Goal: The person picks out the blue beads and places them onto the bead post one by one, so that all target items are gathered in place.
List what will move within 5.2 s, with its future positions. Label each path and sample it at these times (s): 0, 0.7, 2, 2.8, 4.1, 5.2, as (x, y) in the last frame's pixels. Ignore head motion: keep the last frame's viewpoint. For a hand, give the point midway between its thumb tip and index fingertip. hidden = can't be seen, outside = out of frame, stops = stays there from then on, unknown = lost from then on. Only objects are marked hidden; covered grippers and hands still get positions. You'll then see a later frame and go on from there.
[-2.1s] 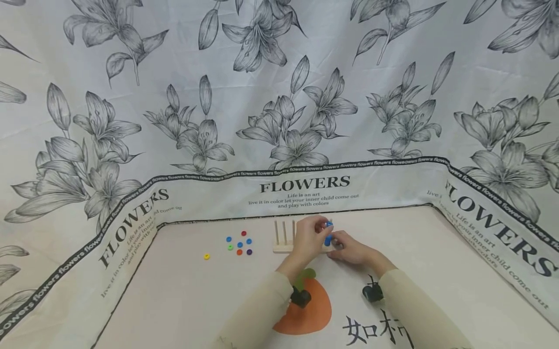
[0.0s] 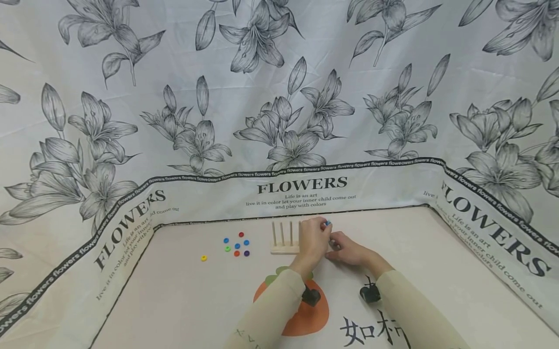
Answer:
blue bead: (328, 224) (328, 230) (327, 236) stops
left hand: (338, 223) (337, 228) (334, 234) (306, 242) (230, 233) (234, 239)

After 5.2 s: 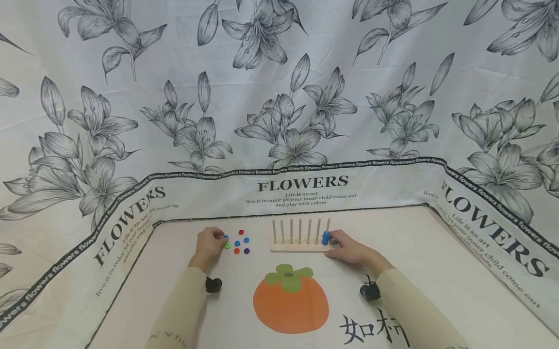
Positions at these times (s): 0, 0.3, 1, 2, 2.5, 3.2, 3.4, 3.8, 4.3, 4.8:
blue bead: (225, 238) (225, 237) (222, 231) (242, 232) (257, 237) (279, 237) (285, 237) (295, 234) (307, 231) (317, 227)
left hand: (234, 237) (235, 238) (233, 230) (254, 232) (269, 237) (290, 237) (296, 236) (306, 235) (318, 231) (327, 227)

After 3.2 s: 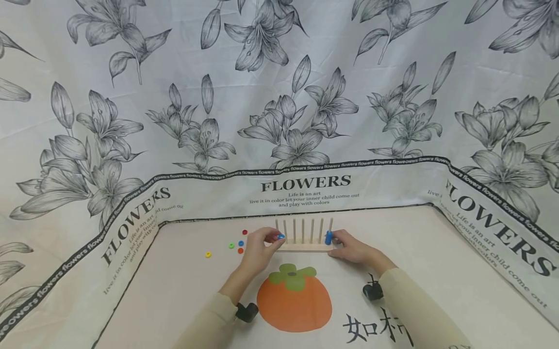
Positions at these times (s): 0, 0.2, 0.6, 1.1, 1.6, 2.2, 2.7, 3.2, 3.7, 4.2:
blue bead: (282, 237) (288, 236) (298, 234) (309, 231) (320, 227) (330, 220) (330, 218) (332, 220) (331, 225) (330, 229)
left hand: (293, 236) (299, 236) (309, 234) (321, 231) (330, 226) (340, 219) (341, 217) (342, 218) (341, 223) (341, 228)

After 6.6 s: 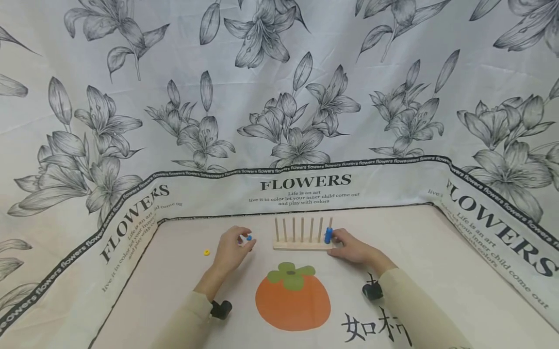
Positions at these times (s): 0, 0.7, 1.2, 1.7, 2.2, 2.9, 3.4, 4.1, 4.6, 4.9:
blue bead: (240, 243) (240, 243) (239, 241) (239, 241) (239, 239) (239, 230) (247, 231) (274, 232) (290, 231) (297, 229)
left hand: (263, 236) (247, 235) (247, 238) (248, 239) (248, 240) (250, 230) (259, 230) (287, 232) (301, 231) (308, 231)

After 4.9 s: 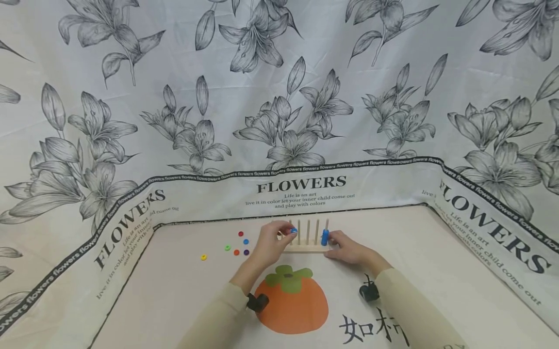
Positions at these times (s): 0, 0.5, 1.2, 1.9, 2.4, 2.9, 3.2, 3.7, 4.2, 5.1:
blue bead: (294, 230) (306, 227) (324, 223) (326, 219) (328, 221) (327, 222) (326, 224) (326, 229) stops
left hand: (305, 231) (318, 227) (334, 223) (337, 218) (337, 219) (337, 222) (336, 224) (336, 228) (333, 231) (283, 237)

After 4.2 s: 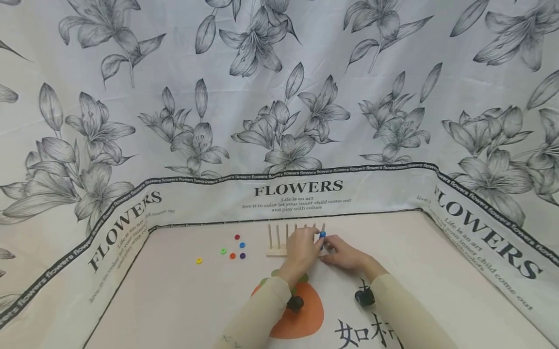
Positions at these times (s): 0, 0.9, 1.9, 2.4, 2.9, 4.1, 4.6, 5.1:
blue bead: (242, 245) hidden (242, 244) (242, 244) (240, 242) (250, 240) (259, 243) (271, 244)
left hand: (330, 234) (280, 240) (251, 243) (252, 244) (251, 242) (261, 240) (270, 243) (282, 244)

